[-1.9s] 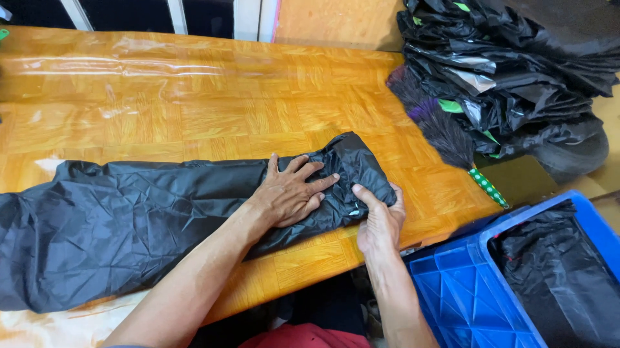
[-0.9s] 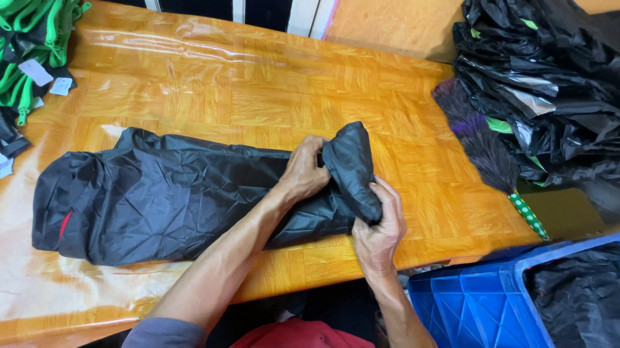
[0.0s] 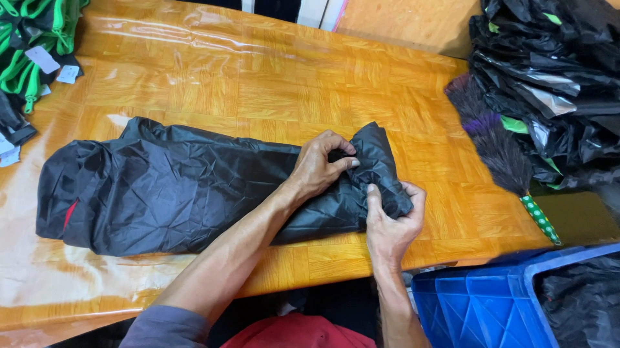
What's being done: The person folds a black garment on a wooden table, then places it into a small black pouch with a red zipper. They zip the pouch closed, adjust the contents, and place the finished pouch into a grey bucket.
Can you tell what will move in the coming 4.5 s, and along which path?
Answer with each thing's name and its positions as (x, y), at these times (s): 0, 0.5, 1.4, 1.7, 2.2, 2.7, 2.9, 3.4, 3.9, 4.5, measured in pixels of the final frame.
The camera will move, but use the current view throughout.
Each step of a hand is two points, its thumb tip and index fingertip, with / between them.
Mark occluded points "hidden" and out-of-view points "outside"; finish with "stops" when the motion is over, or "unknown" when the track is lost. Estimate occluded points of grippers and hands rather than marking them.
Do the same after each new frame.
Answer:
black garment: (221, 191) (216, 191) (224, 189) (226, 191) (229, 194) (220, 199) (223, 200) (221, 202) (280, 206) (289, 206)
left hand: (355, 161)/(354, 152) (342, 161)/(355, 158) (324, 172)/(316, 151) (307, 157)/(304, 155) (304, 141)/(304, 139) (327, 154)/(315, 150) (319, 151)/(317, 147) (313, 148)/(310, 152) (339, 158)/(324, 152) (285, 207)/(258, 170)
right hand: (375, 188)/(397, 185) (369, 199)/(386, 177) (368, 218)/(366, 180) (364, 225)/(355, 182) (343, 208)/(328, 193) (316, 256)/(325, 185) (294, 165)/(321, 126) (284, 182)/(317, 143) (326, 195)/(344, 151) (323, 197)/(347, 155)

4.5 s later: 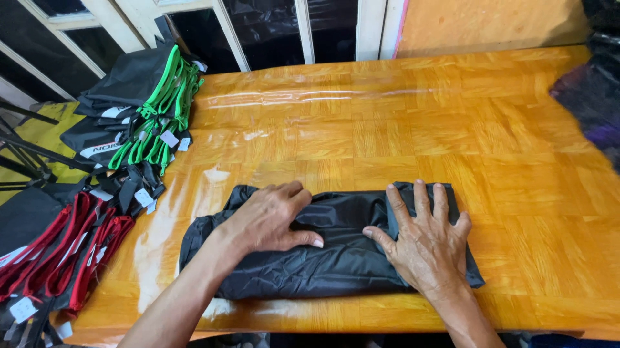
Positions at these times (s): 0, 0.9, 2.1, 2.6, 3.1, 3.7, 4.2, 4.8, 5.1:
black garment: (329, 242) (330, 235) (335, 236) (330, 237) (318, 238) (314, 238) (332, 234) (340, 244) (339, 240)
left hand: (323, 243)/(300, 207) (313, 201)/(306, 204) (319, 198)/(317, 195) (320, 200)/(319, 196) (370, 230)/(384, 217) (372, 227)/(377, 209) (305, 168)/(304, 157) (236, 260)/(179, 293) (275, 220)/(237, 240)
right hand: (366, 232)/(391, 187) (373, 228)/(390, 182) (359, 229)/(366, 193) (384, 215)/(376, 186) (409, 212)/(396, 176) (380, 210)/(380, 180) (351, 213)/(358, 195) (343, 232)/(372, 201) (344, 233)/(374, 200)

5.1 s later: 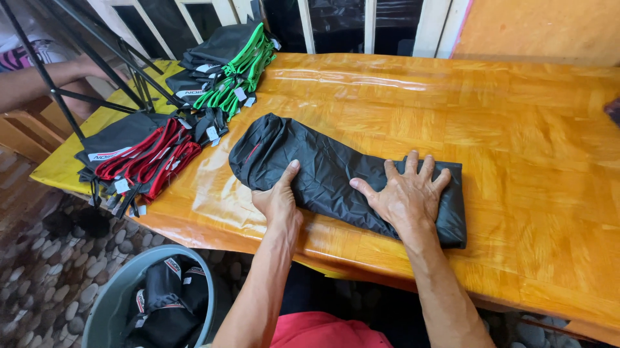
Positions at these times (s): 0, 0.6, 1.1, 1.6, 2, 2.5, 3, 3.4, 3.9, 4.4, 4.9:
black garment: (349, 186) (374, 192) (383, 191) (384, 192) (386, 194) (382, 192) (379, 187) (389, 190) (389, 193) (387, 192) (394, 191)
left hand: (302, 152)/(271, 167) (305, 180)/(299, 164) (336, 186)/(330, 191) (346, 199)/(348, 200) (338, 215)/(351, 195) (364, 205)/(362, 197) (335, 171)/(312, 140) (359, 198)/(372, 172) (363, 204)/(374, 181) (362, 200)/(361, 181) (375, 208)/(381, 161)
right hand: (354, 179)/(388, 165) (354, 180)/(388, 165) (366, 185)/(387, 164) (385, 188)/(383, 163) (380, 168)/(390, 153) (371, 168)/(385, 150) (374, 182)/(385, 148) (391, 189)/(391, 152) (393, 169)/(402, 154) (383, 184)/(388, 182) (384, 188)/(388, 187)

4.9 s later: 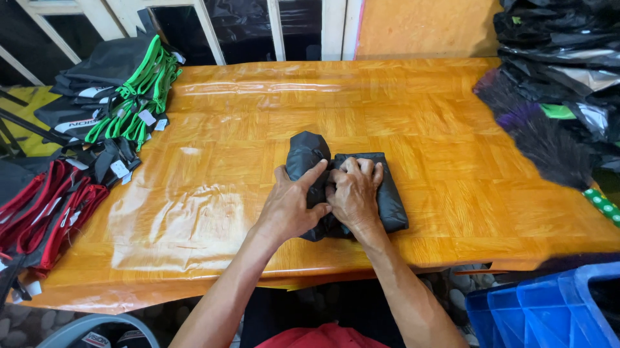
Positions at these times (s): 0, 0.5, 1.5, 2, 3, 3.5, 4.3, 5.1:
black garment: (341, 189) (356, 192) (353, 181) (345, 186) (338, 184) (334, 199) (347, 200) (344, 207)
left hand: (329, 210)/(324, 163) (327, 210)/(335, 186) (335, 209)/(347, 172) (357, 250)/(347, 185) (308, 208)/(335, 189) (326, 175)/(307, 177) (352, 225)/(331, 182) (350, 217)/(339, 185)
right hand: (330, 189)/(334, 186) (361, 199)/(345, 188) (358, 205)/(364, 187) (392, 178)/(390, 173) (337, 176)/(354, 151) (324, 199)/(378, 163) (379, 229)/(394, 192) (336, 219)/(352, 177)

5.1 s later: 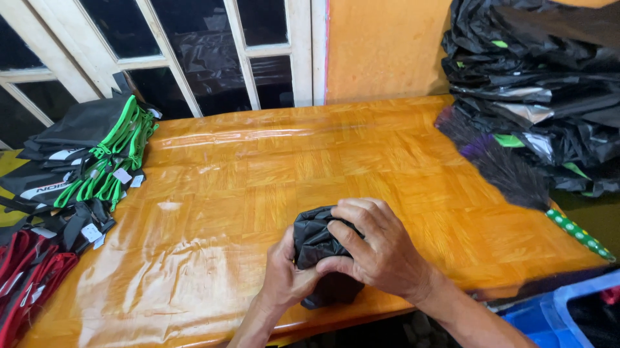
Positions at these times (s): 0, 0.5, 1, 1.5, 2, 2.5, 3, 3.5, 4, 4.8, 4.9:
black garment: (325, 253) (327, 254) (316, 236) (309, 223) (309, 218) (306, 222) (308, 219) (306, 230) (253, 245) (143, 282) (126, 288)
left hand: (332, 262)/(318, 229) (342, 250)/(319, 236) (307, 197)/(297, 205) (300, 199)/(274, 191) (305, 197)/(286, 183) (304, 197)/(286, 183) (309, 198)/(297, 191) (288, 208)/(255, 189) (224, 223)/(194, 194) (103, 264)/(127, 257) (95, 274)/(118, 262)
right hand: (317, 268)/(329, 225) (309, 232)/(314, 182) (289, 189)/(301, 161) (281, 226)/(288, 195) (306, 260)/(297, 249) (304, 265)/(295, 251) (296, 256)/(289, 249) (304, 216)/(298, 206) (247, 217)/(253, 191) outside outside

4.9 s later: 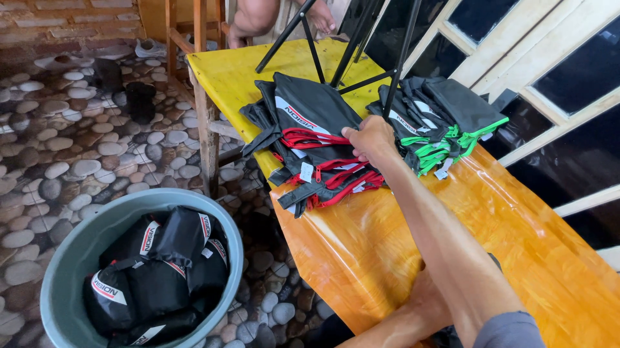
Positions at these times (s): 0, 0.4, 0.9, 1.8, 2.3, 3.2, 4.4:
black garment: (465, 300) (456, 325) (487, 334) outside outside outside outside
black pouch with red zipper: (313, 109) (327, 108) (492, 226) (587, 315) (587, 315) (567, 296) outside
left hand: (485, 280)/(452, 258) (471, 281)/(462, 248) (486, 292)/(489, 260) outside/(592, 340) outside/(539, 342) (528, 317)/(526, 310) outside
right hand: (347, 130)/(359, 130) (368, 122)/(374, 119) (532, 260)/(531, 254) outside outside outside outside

